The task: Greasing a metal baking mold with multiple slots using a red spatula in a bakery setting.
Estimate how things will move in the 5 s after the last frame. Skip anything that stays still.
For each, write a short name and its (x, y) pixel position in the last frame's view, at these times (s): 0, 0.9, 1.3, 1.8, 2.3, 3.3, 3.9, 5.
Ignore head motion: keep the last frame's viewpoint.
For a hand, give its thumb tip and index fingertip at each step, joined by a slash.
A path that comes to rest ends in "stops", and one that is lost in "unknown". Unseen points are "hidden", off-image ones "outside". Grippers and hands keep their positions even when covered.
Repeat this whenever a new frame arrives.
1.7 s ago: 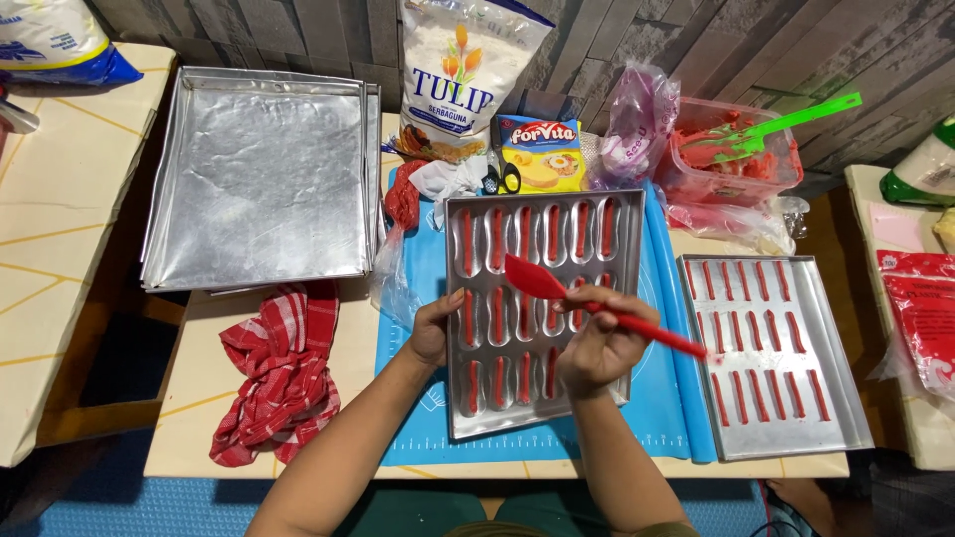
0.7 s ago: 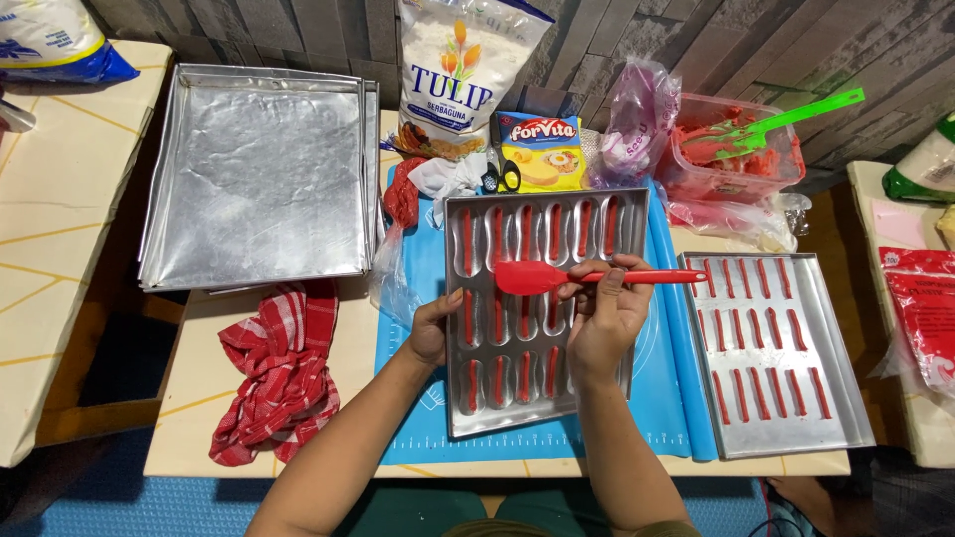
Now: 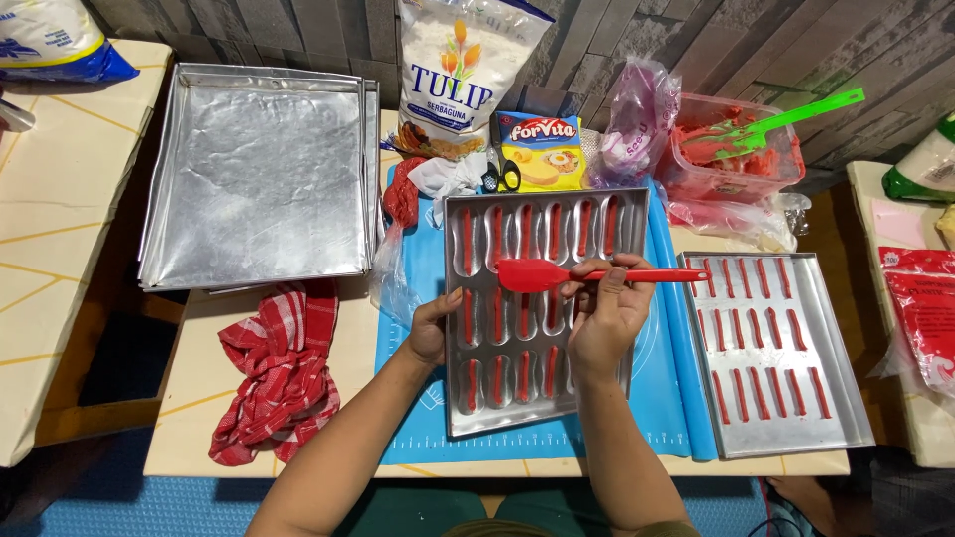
red silicone spatula: (601, 276) (614, 287) (613, 293) (562, 351) (534, 365) stops
left hand: (461, 296)/(478, 297) (461, 293)/(473, 300) (463, 295)/(477, 301) (456, 289)/(483, 288) (458, 297)/(489, 289) (466, 298)/(492, 281) stops
right hand: (624, 267)/(622, 257) (627, 284)/(627, 273) (622, 292)/(621, 279) (540, 363)/(534, 339) (518, 387)/(512, 355) stops

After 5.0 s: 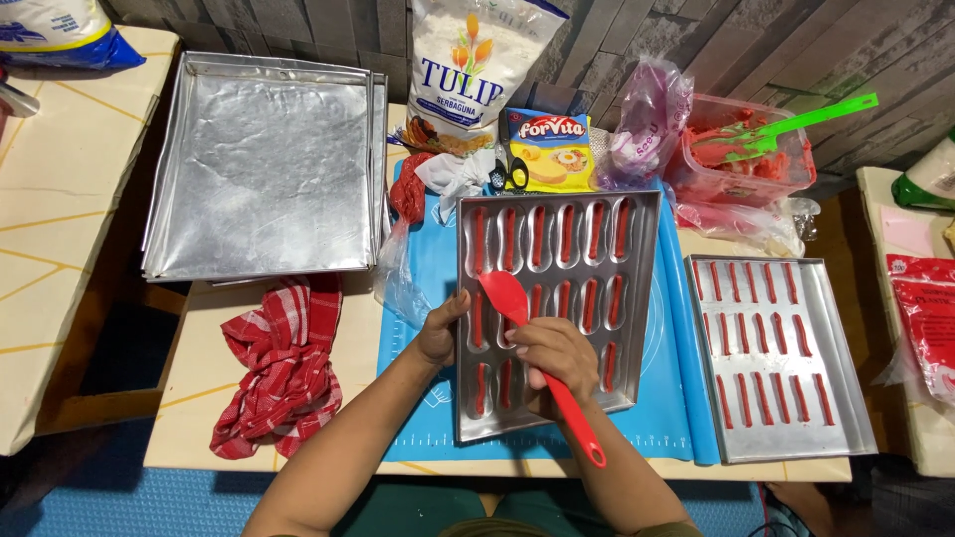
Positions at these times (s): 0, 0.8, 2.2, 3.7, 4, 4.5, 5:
metal baking mold with oval slots: (555, 313) (522, 289) (511, 259) (514, 262) stops
red silicone spatula: (542, 365) (624, 330) (539, 383) (560, 383) stops
left hand: (470, 299)/(497, 278) (439, 262)/(473, 246) (426, 264)/(461, 245) (436, 275)/(465, 250) stops
right hand: (527, 384)/(519, 354) (610, 319)/(606, 319) (520, 389)/(524, 376) (545, 387)/(544, 375) (545, 382)/(544, 369) (559, 380)/(551, 369) (549, 382)/(547, 368)

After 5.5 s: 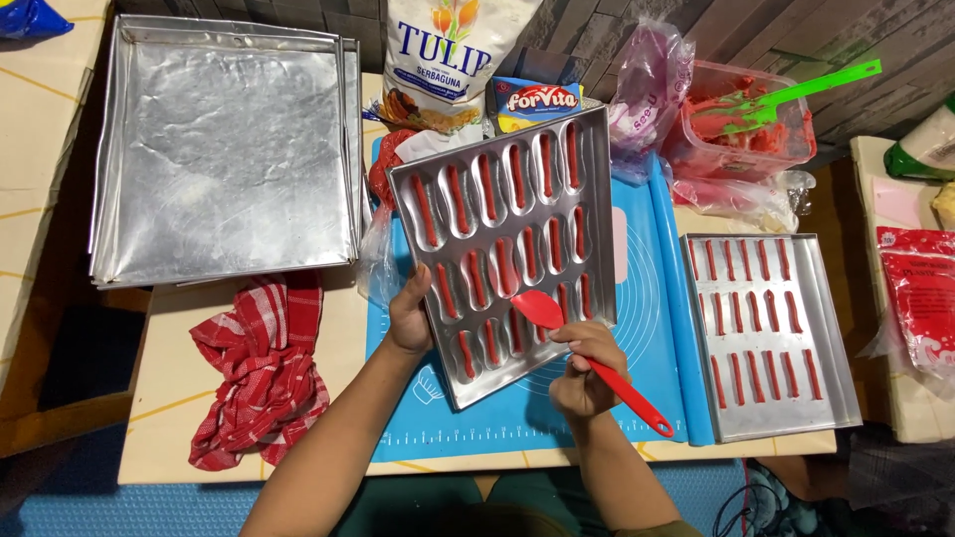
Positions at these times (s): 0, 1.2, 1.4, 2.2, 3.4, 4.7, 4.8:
metal baking mold with oval slots: (510, 255) (514, 257) (514, 257) (489, 257) (488, 256) (481, 253) (481, 253)
red silicone spatula: (589, 362) (583, 356) (609, 361) (705, 310) (776, 217) (685, 331) (660, 345)
left hand: (426, 269)/(453, 239) (428, 270)/(457, 244) (427, 269)/(456, 241) (397, 253)/(429, 221) (394, 241)/(423, 210) (387, 257)/(416, 223) (390, 258)/(419, 224)
right hand: (581, 362)/(572, 351) (575, 356)/(566, 345) (601, 366)/(591, 352) (719, 314)/(706, 309) (821, 224)/(781, 208) (688, 336)/(676, 326) (667, 358)/(652, 346)

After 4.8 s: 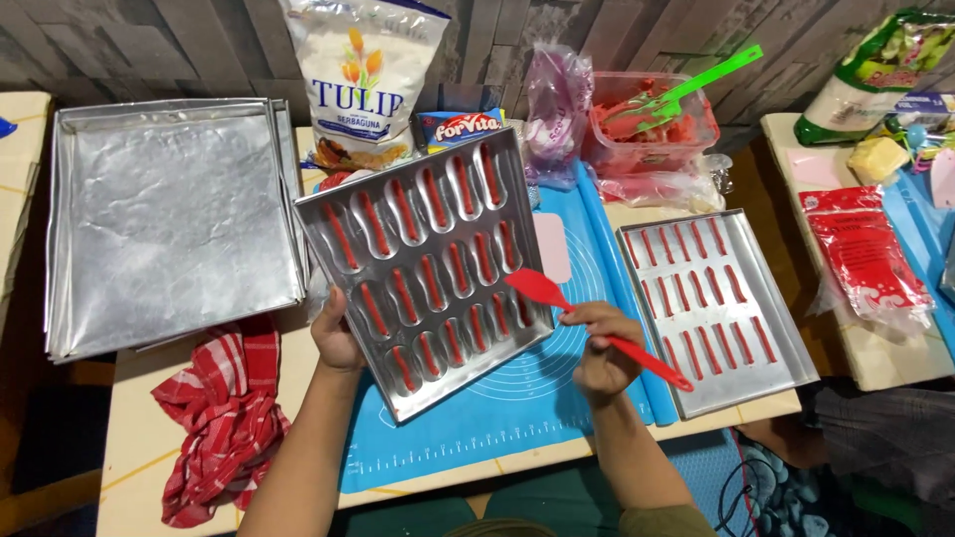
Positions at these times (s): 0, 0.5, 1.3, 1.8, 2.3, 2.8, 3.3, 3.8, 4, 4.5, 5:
red silicone spatula: (595, 328) (567, 336) (558, 332) (567, 333) stops
right hand: (601, 338)/(590, 331) (563, 342)/(556, 340) (552, 340)/(545, 334) (565, 339)/(556, 333) (561, 340)/(553, 333) (569, 340)/(560, 333) stops

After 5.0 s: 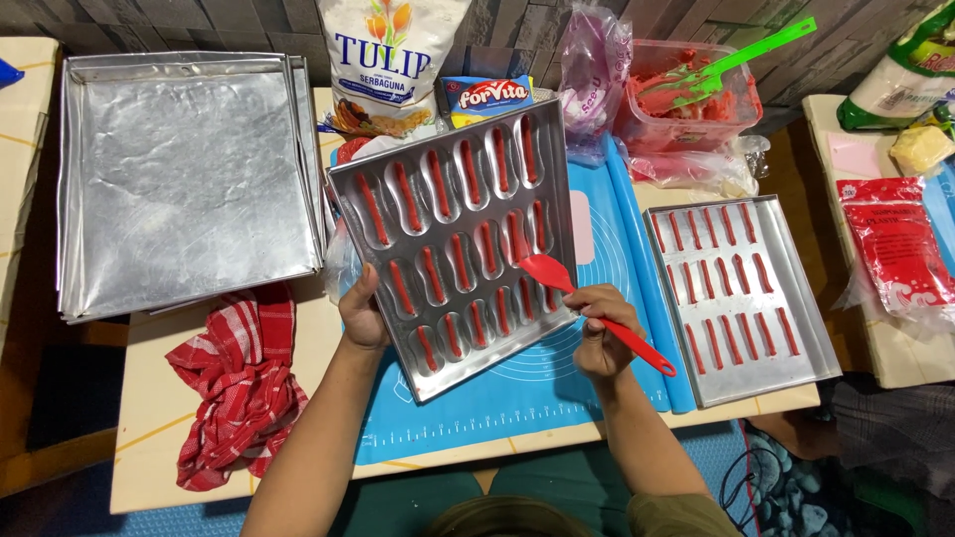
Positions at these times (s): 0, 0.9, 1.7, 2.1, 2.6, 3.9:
red silicone spatula: (595, 315) (727, 211) (703, 188) (720, 172) (755, 215) (596, 320)
right hand: (595, 320)/(583, 314) (732, 224)/(723, 211) (710, 198)/(702, 186) (722, 171)/(721, 168) (759, 228)/(776, 216) (597, 354)/(582, 323)

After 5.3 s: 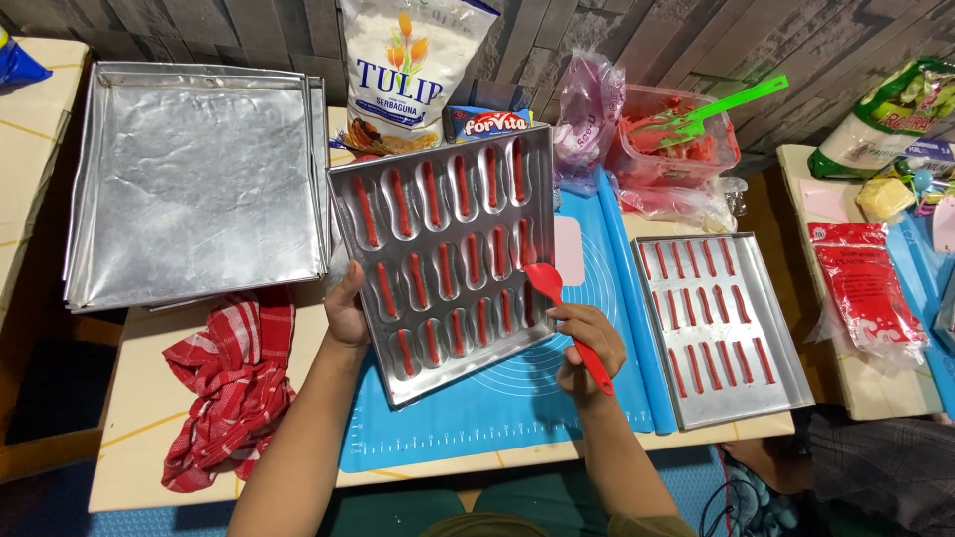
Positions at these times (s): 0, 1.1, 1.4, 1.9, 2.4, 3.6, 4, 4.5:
red silicone spatula: (570, 327) (569, 326) (574, 331) (612, 335) (671, 208) (729, 220) (722, 231) (699, 226)
right hand: (570, 363)/(558, 329) (567, 361)/(558, 329) (573, 364)/(563, 332) (627, 374)/(605, 342) (663, 214)/(659, 208) (740, 234)/(738, 223) (735, 242)/(731, 231) (746, 273)/(733, 273)

